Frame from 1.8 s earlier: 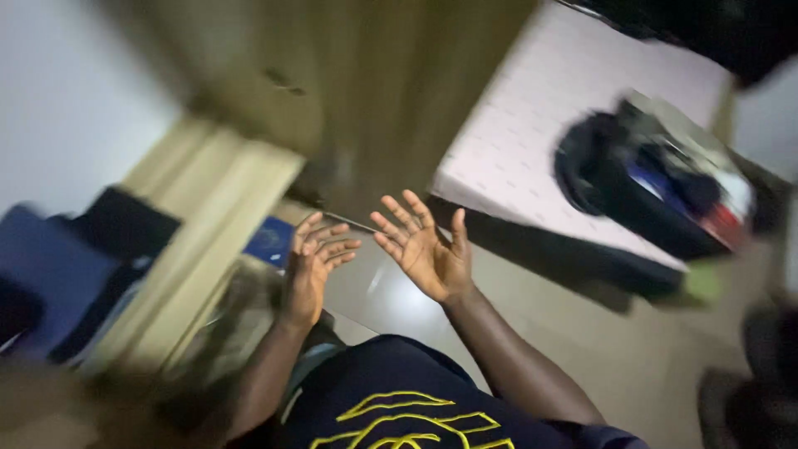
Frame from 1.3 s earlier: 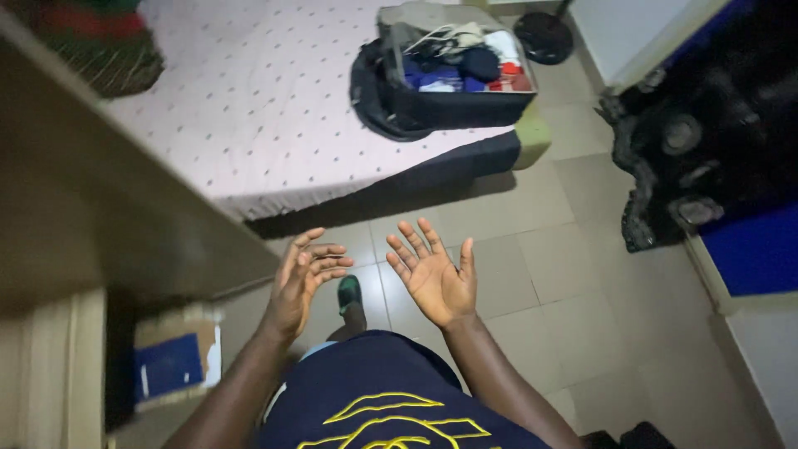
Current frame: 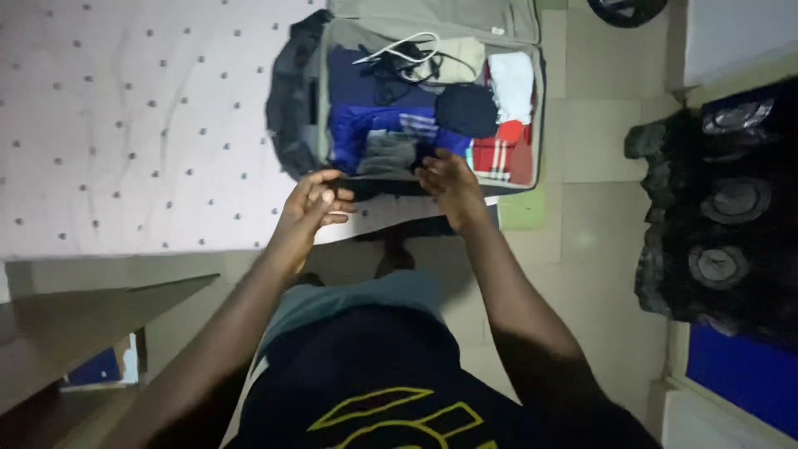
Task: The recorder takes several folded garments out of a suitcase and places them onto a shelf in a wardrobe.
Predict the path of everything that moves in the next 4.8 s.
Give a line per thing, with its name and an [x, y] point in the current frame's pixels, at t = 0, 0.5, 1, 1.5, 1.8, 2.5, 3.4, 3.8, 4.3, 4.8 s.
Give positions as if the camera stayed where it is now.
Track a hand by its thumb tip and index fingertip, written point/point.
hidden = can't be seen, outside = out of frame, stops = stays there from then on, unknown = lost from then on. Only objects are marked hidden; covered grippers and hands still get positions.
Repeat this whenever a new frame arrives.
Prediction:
folded cream and grey-blue garments: [454, 60] [454, 60] [454, 60] [454, 60] [455, 77] [444, 81] [455, 60] [442, 39] [368, 117] [355, 121]
left hand: [329, 189]/[336, 173] [373, 142]/[367, 136] [399, 113]/[391, 111] [402, 105]/[395, 102] [419, 65]/[411, 61] [417, 84]/[409, 84] [430, 78]/[410, 46] [416, 56]/[391, 3] [353, 121]/[343, 109] [337, 126]/[333, 113]
right hand: [443, 160]/[441, 143] [398, 153]/[408, 123] [476, 108]/[485, 71] [473, 64]/[485, 71] [456, 75]/[471, 81] [429, 97]/[460, 77] [438, 103]/[464, 72] [449, 73]/[456, 34] [422, 88]/[410, 78] [459, 152]/[454, 114]

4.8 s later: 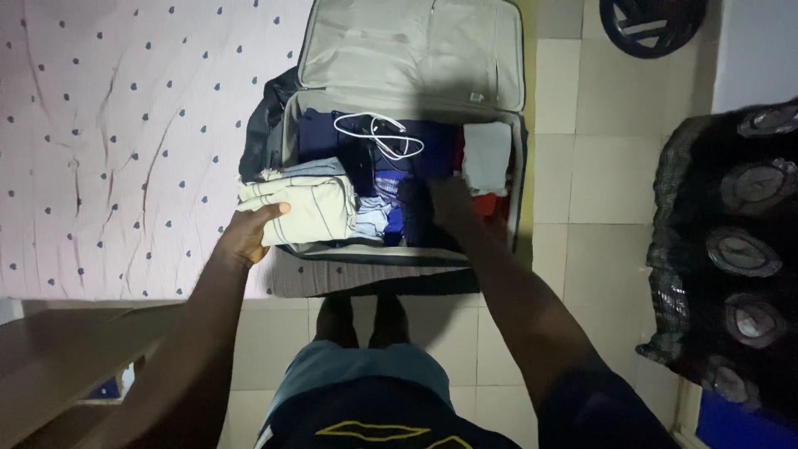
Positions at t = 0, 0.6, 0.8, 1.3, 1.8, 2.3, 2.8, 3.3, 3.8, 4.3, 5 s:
folded cream and grey-blue garments: [303, 205] [311, 214] [309, 215] [319, 216] [318, 218] [271, 188] [127, 179] outside outside outside outside
folded navy striped garment: [424, 212] [428, 215] [429, 221] [430, 221] [435, 219] [423, 158] [242, 145] [104, 185] [179, 127] [135, 158] [58, 277]
left hand: [285, 209]/[287, 189] [294, 218]/[292, 203] [290, 220]/[294, 204] [304, 218]/[303, 204] [303, 221]/[301, 202] [264, 192]/[239, 156] [188, 161]/[140, 140] [76, 164]/[17, 135] [125, 185]/[44, 145] [164, 328]/outside [67, 281]/outside
right hand: [433, 216]/[427, 178] [417, 210]/[442, 180] [418, 237]/[428, 209] [426, 227]/[442, 220] [425, 234]/[440, 205] [426, 182]/[426, 151] [266, 152]/[297, 109] [144, 132]/[147, 105] [206, 77]/[215, 34] [235, 104]/[266, 40] [83, 235]/[83, 37]

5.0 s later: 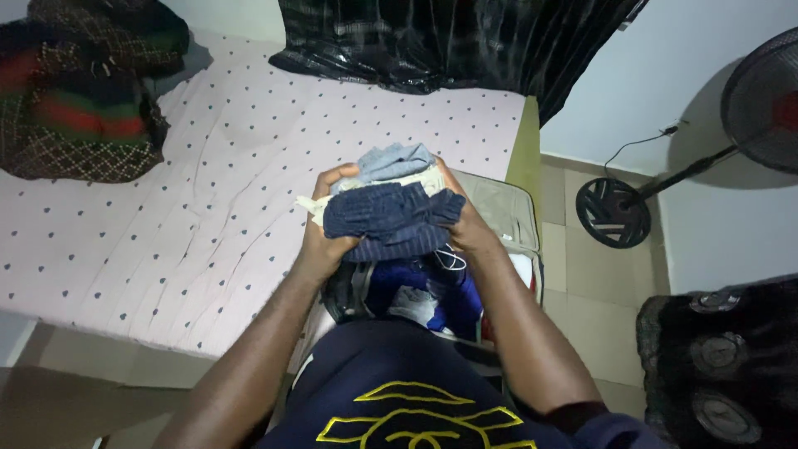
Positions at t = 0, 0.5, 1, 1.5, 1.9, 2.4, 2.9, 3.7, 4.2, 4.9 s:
folded cream and grey-blue garments: [389, 175] [388, 186] [362, 229] [330, 293] [256, 368] outside outside outside outside outside
folded navy striped garment: [393, 221] [376, 227] [346, 268] [325, 342] [284, 415] outside outside outside outside outside
left hand: [367, 233]/[352, 170] [361, 244]/[352, 213] [332, 278]/[334, 261] [304, 355]/[302, 328] [279, 417]/[232, 366] outside outside outside outside outside
right hand: [417, 205]/[418, 148] [406, 223]/[405, 189] [420, 288]/[413, 287] [371, 271]/[353, 265] [309, 364]/[254, 317] outside outside outside outside outside

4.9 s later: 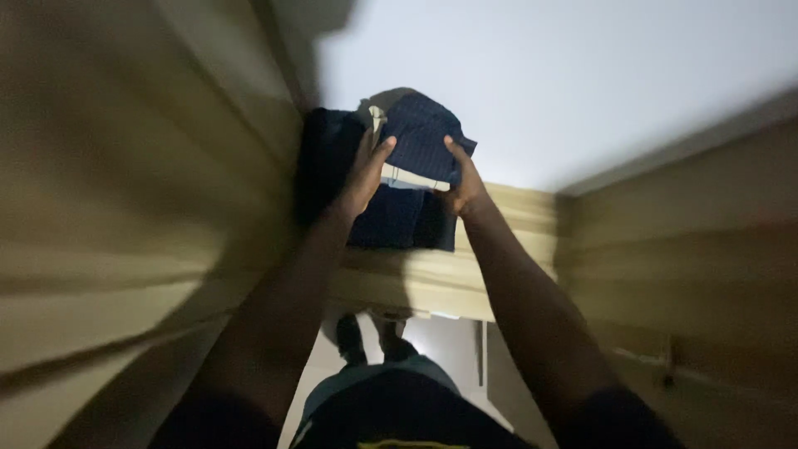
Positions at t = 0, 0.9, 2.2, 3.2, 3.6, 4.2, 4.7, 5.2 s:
folded cream and grey-blue garments: [409, 178] [494, 159] [464, 170] hidden hidden hidden hidden hidden
folded navy striped garment: [421, 137] [507, 114] [480, 142] hidden hidden hidden hidden hidden
left hand: [392, 141]/[378, 128] [482, 151]/[495, 100] [450, 217]/[451, 174] [551, 357]/[593, 405] outside outside outside outside
right hand: [447, 139]/[431, 144] [536, 118]/[536, 119] [596, 247]/[554, 200] outside outside outside outside outside

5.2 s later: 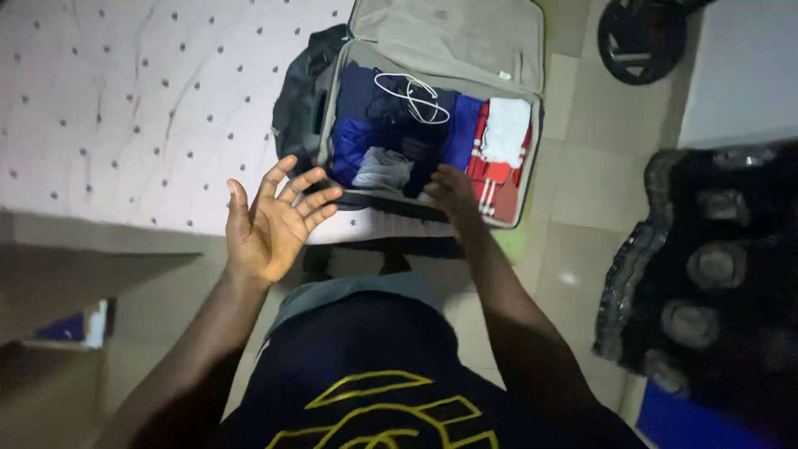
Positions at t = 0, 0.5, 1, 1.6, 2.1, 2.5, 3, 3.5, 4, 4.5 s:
folded pale blue checked garment: [384, 168] [376, 169] [384, 167] [389, 126] [412, 156] [397, 169] [381, 158] [294, 232] outside outside
left hand: [226, 185]/[294, 160] [284, 169]/[324, 154] [310, 170]/[325, 167] [373, 119]/[389, 122] [408, 167]/[396, 145] [391, 172]/[366, 149] [368, 157]/[351, 152] [299, 251]/[257, 232] outside outside
right hand: [433, 187]/[439, 170] [385, 193]/[374, 151] [395, 164]/[390, 146] [400, 152]/[401, 90] [432, 149]/[421, 121] [503, 149]/[501, 142] [457, 112]/[440, 108] [337, 258]/[291, 172] outside outside

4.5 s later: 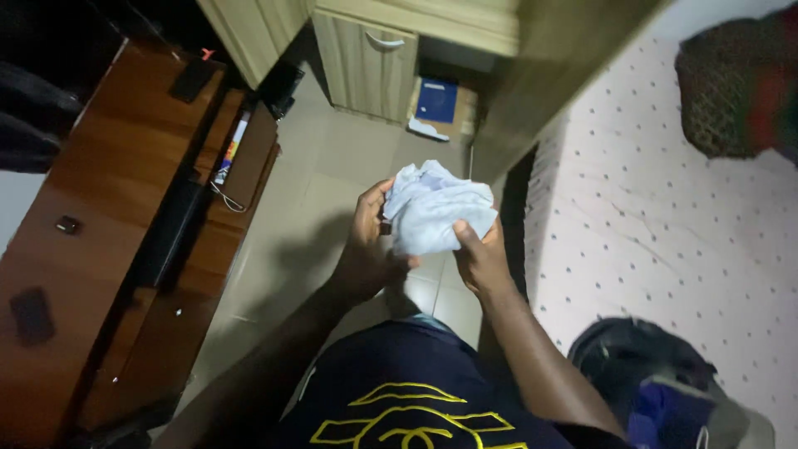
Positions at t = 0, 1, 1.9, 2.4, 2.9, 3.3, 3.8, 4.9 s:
folded pale blue checked garment: [438, 210] outside outside outside outside outside outside outside
left hand: [419, 257]/[391, 181] outside outside outside outside outside outside outside
right hand: [460, 223]/[461, 190] outside outside outside outside outside outside outside

